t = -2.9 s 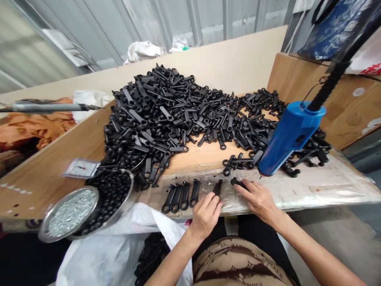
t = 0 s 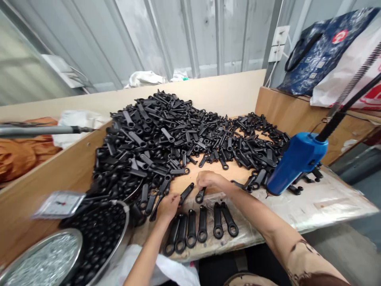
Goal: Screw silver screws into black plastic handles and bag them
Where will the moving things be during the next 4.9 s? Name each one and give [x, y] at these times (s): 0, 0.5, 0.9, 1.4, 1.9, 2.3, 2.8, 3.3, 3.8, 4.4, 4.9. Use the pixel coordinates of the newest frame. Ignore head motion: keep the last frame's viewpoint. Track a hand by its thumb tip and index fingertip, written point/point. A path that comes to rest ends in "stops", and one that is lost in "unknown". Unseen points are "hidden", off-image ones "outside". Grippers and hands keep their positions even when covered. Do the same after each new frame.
black plastic handle: [239, 185] [239, 185] [239, 185] [239, 185] [238, 185] [237, 185] [236, 184] [207, 194] [210, 190] [199, 193] [199, 193]
black plastic handle: [223, 160] [223, 160] [223, 160] [223, 160] [223, 160] [223, 160] [223, 160] [223, 160] [223, 160] [210, 176] [210, 188]
left hand: [181, 195]/[180, 200] [185, 199]/[183, 207] [188, 196]/[187, 196] [186, 193]/[186, 194] [187, 199]/[189, 200] stops
right hand: [192, 184]/[192, 181] [233, 170]/[234, 166] [238, 176]/[240, 172] [228, 171]/[225, 173] [200, 174]/[199, 175] [204, 175]/[201, 175] [239, 186]/[235, 184] [210, 194]/[209, 200] [213, 187]/[213, 186] [215, 175]/[211, 175] [210, 186]/[210, 182]

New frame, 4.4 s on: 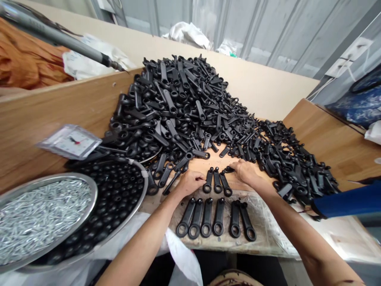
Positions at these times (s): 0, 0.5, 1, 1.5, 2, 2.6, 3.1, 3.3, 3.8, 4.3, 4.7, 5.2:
black plastic handle: [235, 219] [235, 219] [235, 219] [235, 219] [235, 219] [235, 219] [235, 219] [235, 219] [234, 218] [227, 218] stops
black plastic handle: [246, 221] [246, 221] [246, 221] [246, 221] [246, 221] [246, 221] [246, 221] [246, 221] [243, 213] [244, 214] [235, 220] [236, 221]
black plastic handle: [208, 180] [208, 180] [208, 180] [208, 180] [207, 179] [202, 178] [177, 213] [178, 209] stops
black plastic handle: [217, 180] [217, 180] [217, 180] [217, 180] [217, 180] [217, 180] [217, 180] [217, 180] [217, 180] [217, 180] [217, 180] [205, 180]
black plastic handle: [229, 169] [228, 182] [226, 184] [226, 184] [226, 184] [226, 184] [226, 184] [226, 184] [226, 184] [226, 184] [226, 184] [223, 183]
black plastic handle: hidden [245, 160] [245, 164] [232, 179] [231, 180] [231, 180] [231, 180] [231, 180] [231, 180] [231, 180] [231, 180] [228, 174]
left hand: [205, 182]/[203, 184] [204, 183]/[206, 184] [204, 180]/[205, 183] [204, 182]/[206, 181] [207, 181]/[205, 180] [178, 155]/[187, 162] [186, 161]/[188, 163] [191, 165]/[191, 166] [192, 166]/[191, 168] [192, 167]/[190, 167] [192, 170]/[193, 169] [206, 186]/[209, 185]
right hand: [238, 171]/[232, 170] [229, 180]/[228, 176] [244, 173]/[247, 173] [239, 190]/[235, 190] [215, 170]/[216, 170] [207, 163]/[208, 163] [180, 197]/[183, 197] [212, 192]/[210, 193] [237, 237]/[234, 232] [248, 234]/[245, 231] [243, 231]/[243, 234] [226, 190]/[220, 185]

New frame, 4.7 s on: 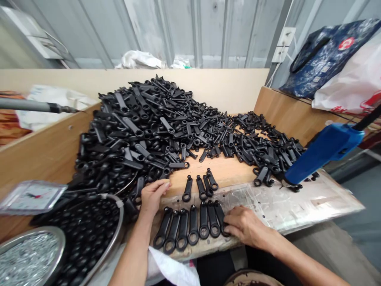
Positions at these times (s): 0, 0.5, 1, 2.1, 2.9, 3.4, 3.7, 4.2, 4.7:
black plastic handle: [188, 188] [186, 188] [184, 188] [185, 188] [182, 189] stops
black plastic handle: [201, 188] [197, 188] [190, 187] [188, 185] stops
black plastic handle: [207, 186] [204, 186] [197, 185] [202, 182] [195, 184] stops
black plastic handle: [212, 180] [208, 176] [202, 177] [207, 176] [207, 177] [202, 185] stops
black plastic handle: hidden hidden hidden hidden hidden hidden hidden [230, 157] [207, 176]
left hand: [168, 184]/[170, 183] [186, 195]/[188, 193] [181, 190]/[184, 192] [179, 189]/[182, 190] [181, 192]/[184, 189] [179, 192]/[181, 188] stops
right hand: [226, 226]/[229, 228] [208, 192]/[202, 189] [202, 196]/[202, 194] [208, 188]/[208, 190] [208, 179]/[204, 180] [203, 188]/[199, 185] [226, 160]/[225, 160] [235, 162]/[233, 157] [212, 180]/[208, 181]

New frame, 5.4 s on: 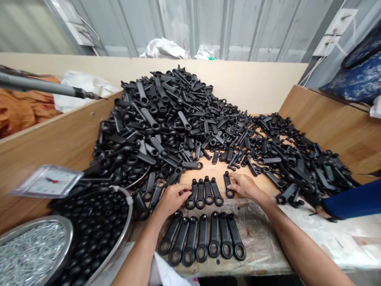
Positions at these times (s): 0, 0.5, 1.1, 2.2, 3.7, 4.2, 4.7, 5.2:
black plastic handle: [228, 184] [226, 195] stops
black plastic handle: hidden [256, 165] [229, 180] [228, 189] stops
black plastic handle: hidden hidden hidden [235, 161] [236, 186] stops
black plastic handle: hidden hidden hidden hidden hidden [244, 171] [254, 182] [246, 183]
right hand: [231, 187]/[228, 180] [251, 166]/[251, 165] [235, 181]/[230, 181] [236, 169]/[234, 169] [239, 167]/[241, 166] [258, 171]/[253, 174] [254, 173]/[245, 170] [249, 187]/[244, 185]

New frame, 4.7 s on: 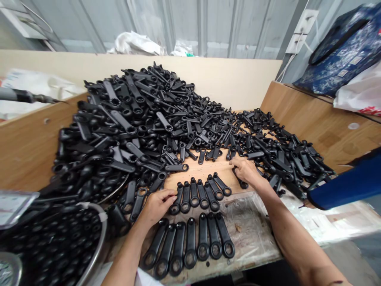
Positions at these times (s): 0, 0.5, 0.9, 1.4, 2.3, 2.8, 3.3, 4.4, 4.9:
black plastic handle: [240, 177] [232, 180] stops
black plastic handle: hidden hidden hidden hidden hidden [272, 184] [273, 201] [252, 234] [250, 224]
black plastic handle: hidden hidden hidden hidden hidden hidden hidden [337, 211] [305, 280]
left hand: [176, 197]/[178, 195] [176, 197]/[179, 195] [211, 204]/[213, 204] [218, 205]/[212, 202] [208, 197]/[213, 197] unknown
right hand: [239, 169]/[230, 167] [235, 183]/[231, 182] [227, 201]/[221, 199] [225, 204]/[219, 198] [233, 201]/[228, 196] [261, 197]/[264, 191] [269, 227]/[260, 226] [319, 208]/[310, 200] [292, 251]/[277, 242]

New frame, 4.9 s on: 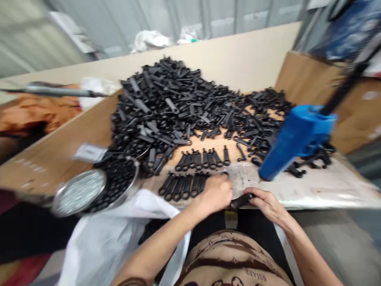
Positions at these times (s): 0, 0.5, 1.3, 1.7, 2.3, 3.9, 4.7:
black plastic handle: [241, 201] [231, 180] [230, 175] [233, 174] stops
black plastic handle: [263, 165] [263, 165] [263, 165] [259, 167] [252, 186] [241, 173] [242, 179]
black plastic handle: [240, 152] [240, 152] [240, 152] [240, 152] [240, 152] hidden [260, 181]
left hand: [232, 188]/[230, 188] [230, 198]/[230, 199] [226, 193]/[231, 194] [228, 200]/[235, 195] [221, 191]/[226, 193] [240, 195]/[242, 193] [230, 151]/[228, 149]
right hand: [256, 199]/[247, 195] [241, 180]/[238, 169] [272, 182]/[267, 177] [270, 177]/[272, 182] [264, 195]/[262, 188] unknown

